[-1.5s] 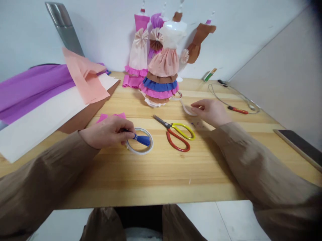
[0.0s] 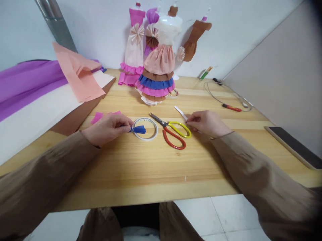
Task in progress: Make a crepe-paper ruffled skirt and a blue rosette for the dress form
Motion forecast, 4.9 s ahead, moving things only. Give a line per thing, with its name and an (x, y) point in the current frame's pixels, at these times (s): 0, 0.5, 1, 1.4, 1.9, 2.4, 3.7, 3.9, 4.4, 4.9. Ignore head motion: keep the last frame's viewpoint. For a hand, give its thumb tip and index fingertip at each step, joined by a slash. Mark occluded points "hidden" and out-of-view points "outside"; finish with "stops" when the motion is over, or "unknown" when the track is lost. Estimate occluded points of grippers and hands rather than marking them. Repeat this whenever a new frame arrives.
blue crepe-paper rosette: (134, 129) (134, 127) (133, 125) (128, 120) (141, 128) (146, 133) (145, 134) (144, 136) (144, 134) (141, 136)
white tape backing strip: (182, 114) (204, 114) (201, 116) stops
left hand: (133, 129)/(127, 134) (134, 129)/(126, 133) (134, 127)/(126, 132) (130, 121)/(125, 123) (136, 127)/(135, 132) (144, 138)/(145, 130) (151, 143)/(148, 128) (147, 136)/(144, 134) (144, 136)/(144, 134) (145, 140)/(146, 138)
right hand: (187, 123)/(187, 124) (207, 117)/(203, 120) (165, 133)/(162, 133) (152, 139)/(154, 145) (151, 134)/(147, 113) (148, 134)/(146, 134) (146, 135)/(147, 136) (146, 139)/(142, 133) (147, 136)/(146, 134) (146, 141)/(142, 130)

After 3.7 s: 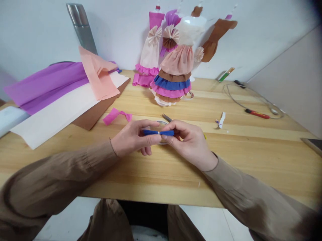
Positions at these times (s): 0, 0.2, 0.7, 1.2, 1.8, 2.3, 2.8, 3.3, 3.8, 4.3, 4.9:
left hand: (165, 142)/(162, 128) (162, 135)/(158, 132) (158, 135)/(158, 133) (159, 139)/(160, 137) (159, 136)/(158, 130) (160, 135)/(159, 130) (159, 139)/(157, 134) (163, 131)/(156, 133) (162, 136)/(155, 139) (161, 137)/(158, 124) (157, 133)/(154, 133)
right hand: (160, 134)/(161, 135) (160, 138)/(157, 131) (161, 135)/(159, 133) (160, 140)/(156, 129) (164, 133)/(165, 133) (164, 136)/(164, 137) (160, 139)/(160, 136) (163, 134)/(164, 137) (161, 139)/(158, 134) (163, 134)/(163, 134) (163, 135)/(161, 135)

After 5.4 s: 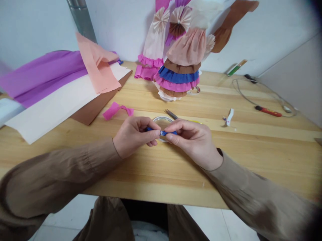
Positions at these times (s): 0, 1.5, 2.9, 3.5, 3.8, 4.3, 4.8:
blue crepe-paper rosette: (162, 133) (159, 127) (164, 144) (164, 127) (164, 126) (166, 136) (163, 132)
left hand: (163, 134)/(161, 134) (169, 138)/(164, 129) (165, 148)/(163, 148) (167, 129)/(158, 130) (167, 128)/(158, 131) (171, 139)/(162, 137) (166, 132)/(159, 131)
right hand: (163, 136)/(166, 135) (165, 134)/(168, 136) (163, 135)/(166, 134) (164, 135)/(174, 146) (164, 137)/(173, 146) (169, 131)/(174, 135) (168, 133)/(174, 138)

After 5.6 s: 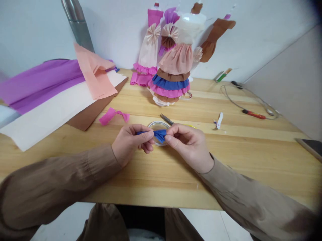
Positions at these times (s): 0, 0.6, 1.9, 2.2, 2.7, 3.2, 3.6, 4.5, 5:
blue crepe-paper rosette: (156, 135) (157, 134) (161, 139) (160, 135) (158, 135) (156, 147) (156, 151) (160, 136) (156, 146)
left hand: (159, 134)/(152, 135) (161, 136)/(155, 136) (167, 150)/(163, 148) (162, 143)/(157, 143) (162, 140)/(155, 143) (157, 151)/(155, 155) (156, 155)/(150, 159) (165, 145)/(158, 133) (161, 150)/(156, 152)
right hand: (162, 136)/(168, 141) (159, 137)/(168, 142) (163, 143)/(174, 148) (160, 142)/(172, 147) (164, 138)/(167, 140) (162, 142)/(167, 150) (159, 145)/(161, 150) (166, 132)/(168, 135) (159, 143)/(159, 138)

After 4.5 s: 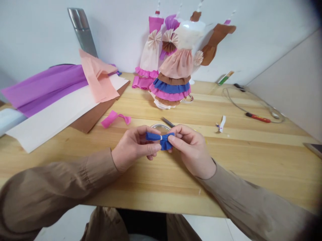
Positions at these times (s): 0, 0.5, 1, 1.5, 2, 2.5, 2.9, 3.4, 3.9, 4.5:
blue crepe-paper rosette: (161, 139) (157, 150) (158, 143) (161, 147) (161, 147) (160, 144) (158, 140) (159, 142) (160, 142) (158, 145)
left hand: (165, 148)/(159, 136) (162, 154)/(158, 155) (162, 146)/(155, 147) (165, 153)/(160, 151) (167, 148)/(163, 147) (168, 148)/(162, 149) (165, 149)/(159, 146) (162, 150)/(161, 146) (161, 150)/(161, 147) (168, 147)/(163, 147)
right hand: (167, 135)/(169, 139) (160, 146)/(160, 142) (164, 140)/(170, 145) (161, 143)/(164, 144) (162, 141)/(168, 144) (161, 139)/(168, 144) (157, 150)/(163, 143) (161, 144)/(165, 141) (159, 145)/(165, 143) (157, 147)/(165, 146)

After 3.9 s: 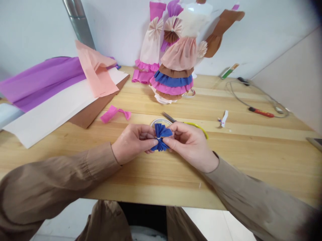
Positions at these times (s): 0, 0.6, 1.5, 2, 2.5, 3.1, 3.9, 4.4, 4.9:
blue crepe-paper rosette: (160, 137) (159, 140) (157, 142) (158, 138) (159, 145) (159, 144) (157, 133) (158, 134) (155, 135)
left hand: (162, 145)/(161, 142) (169, 142)/(164, 142) (164, 130)/(156, 143) (162, 130)/(151, 136) (162, 141)/(157, 146) (160, 139)/(155, 144) (165, 139)/(158, 137) (167, 143)/(159, 135) (163, 140)/(158, 137)
right hand: (160, 140)/(165, 138) (158, 142)/(166, 141) (158, 140)/(166, 142) (160, 136)/(168, 139) (158, 138)/(166, 142) (163, 137)/(167, 141) (164, 136)/(168, 135) (164, 132)/(168, 136) (161, 137)/(164, 136)

